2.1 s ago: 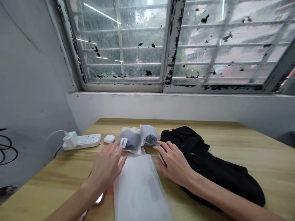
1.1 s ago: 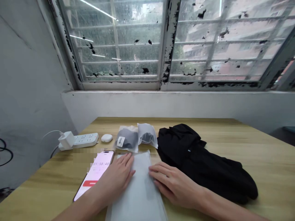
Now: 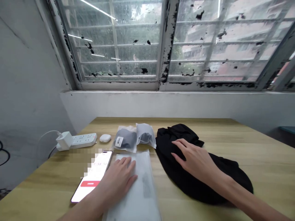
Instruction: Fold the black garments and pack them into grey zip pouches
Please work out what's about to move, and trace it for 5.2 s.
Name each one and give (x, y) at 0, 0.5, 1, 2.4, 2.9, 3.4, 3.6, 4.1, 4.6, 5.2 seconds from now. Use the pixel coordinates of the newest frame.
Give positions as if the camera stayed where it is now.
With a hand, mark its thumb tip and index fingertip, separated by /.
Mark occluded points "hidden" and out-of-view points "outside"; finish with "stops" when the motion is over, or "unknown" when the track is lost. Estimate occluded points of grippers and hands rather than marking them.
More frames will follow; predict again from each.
small black garment: (189, 169) (187, 169) (186, 173) (174, 168) (163, 180) (163, 182) (165, 173) (170, 169) (168, 167) (166, 160)
left hand: (134, 173)/(135, 167) (133, 173)/(135, 166) (133, 173)/(134, 168) (122, 154)/(103, 165) (112, 158)/(109, 175) (137, 193)/(132, 194) (134, 191)/(133, 195) (132, 183)/(134, 190) (129, 167)/(131, 173) (126, 165)/(130, 169)
right hand: (175, 150)/(170, 146) (187, 145)/(194, 159) (186, 149)/(185, 153) (175, 163)/(182, 170) (172, 167)/(167, 156) (179, 180)/(186, 182) (178, 158)/(186, 165) (182, 138)/(183, 142) (187, 148)/(187, 150) (180, 164)/(176, 170)

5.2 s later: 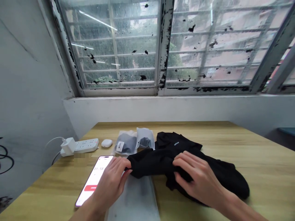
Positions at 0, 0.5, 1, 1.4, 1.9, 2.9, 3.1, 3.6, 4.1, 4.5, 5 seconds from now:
small black garment: (164, 163) (169, 162) (173, 162) (173, 154) (164, 180) (164, 178) (164, 178) (165, 180) (166, 181) (167, 183) (169, 197)
left hand: (128, 168)/(131, 172) (130, 165)/(135, 164) (132, 163)/(134, 166) (118, 133)/(120, 137) (128, 155)/(132, 148) (125, 171)/(130, 152) (121, 169)/(130, 149) (123, 163)/(127, 164) (127, 162)/(131, 161) (126, 163)/(133, 160) (125, 173)/(129, 174)
right hand: (178, 166)/(174, 172) (187, 147)/(181, 149) (186, 141)/(187, 146) (214, 124)/(211, 126) (177, 152)/(173, 147) (185, 185)/(182, 184) (186, 191)/(197, 199) (179, 152)/(176, 153) (177, 148)/(173, 143) (183, 149)/(188, 150) (189, 177)/(194, 176)

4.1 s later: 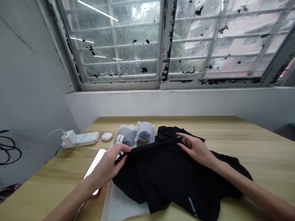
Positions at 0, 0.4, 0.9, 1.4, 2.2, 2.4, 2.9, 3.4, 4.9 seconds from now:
small black garment: (165, 174) (165, 176) (167, 190) (165, 165) (155, 161) (154, 164) (154, 167) (151, 171) (154, 173)
left hand: (125, 155)/(129, 154) (124, 155)/(131, 153) (123, 165)/(127, 167) (126, 152)/(125, 150) (123, 148)/(122, 138) (122, 147)/(121, 142) (122, 156)/(123, 143) (133, 142)/(128, 135) (155, 185)/(143, 167)
right hand: (177, 142)/(173, 137) (183, 142)/(188, 143) (189, 171)/(194, 169) (191, 140)/(193, 141) (173, 160)/(166, 161) (170, 164)/(163, 163) (175, 166)/(167, 167) (168, 162)/(166, 166) (164, 172)/(159, 174)

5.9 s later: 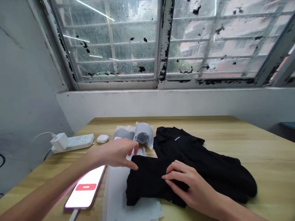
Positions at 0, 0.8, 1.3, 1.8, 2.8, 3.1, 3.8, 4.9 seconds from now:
small black garment: (154, 179) (160, 175) (164, 167) (153, 171) (166, 161) (173, 162) (177, 159) hidden
frosted grey zip pouch: (121, 189) (121, 189) (121, 189) (121, 189) (121, 189) (121, 189) (133, 180) (137, 178)
left hand: (137, 169)/(134, 159) (144, 168)/(134, 157) (149, 153)/(137, 148) (155, 144)/(144, 150) (146, 155)/(141, 159) (135, 180)/(144, 170) (146, 175)/(138, 172) (145, 162)/(138, 164)
right hand: (169, 178)/(163, 183) (177, 153)/(181, 155) (180, 154)/(184, 156) (166, 166)/(155, 165) (172, 152)/(179, 148) (178, 156)/(165, 137) (187, 152)/(185, 143) unknown

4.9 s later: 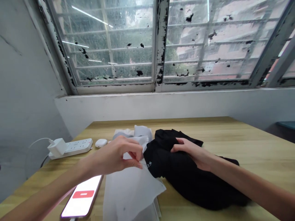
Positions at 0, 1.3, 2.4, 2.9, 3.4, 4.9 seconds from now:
small black garment: hidden (160, 170) (160, 170) (163, 187) (158, 177) (154, 165)
frosted grey zip pouch: (135, 183) (133, 183) (136, 180) (141, 192) (148, 178) (153, 179)
left hand: (143, 166)/(136, 168) (157, 167)/(143, 170) (159, 165)/(147, 172) (157, 174)/(143, 173) (150, 175)/(144, 168) (134, 159)/(131, 166)

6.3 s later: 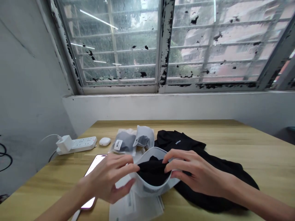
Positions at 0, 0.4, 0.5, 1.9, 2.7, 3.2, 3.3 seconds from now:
small black garment: (153, 171) (156, 170) (156, 169) (152, 169) (149, 166) stops
frosted grey zip pouch: (153, 186) (155, 186) (155, 185) (153, 181) stops
left hand: (134, 177)/(139, 174) (154, 179)/(141, 175) (153, 178)/(141, 175) (126, 167)/(132, 172) (120, 166)/(129, 172) (120, 164)/(129, 168) (119, 164)/(129, 167)
right hand: (169, 168)/(165, 175) (170, 170)/(168, 175) (170, 170)/(167, 174) (178, 160)/(178, 160) (179, 161)/(185, 165) (179, 160)/(184, 163) (179, 161)/(181, 163)

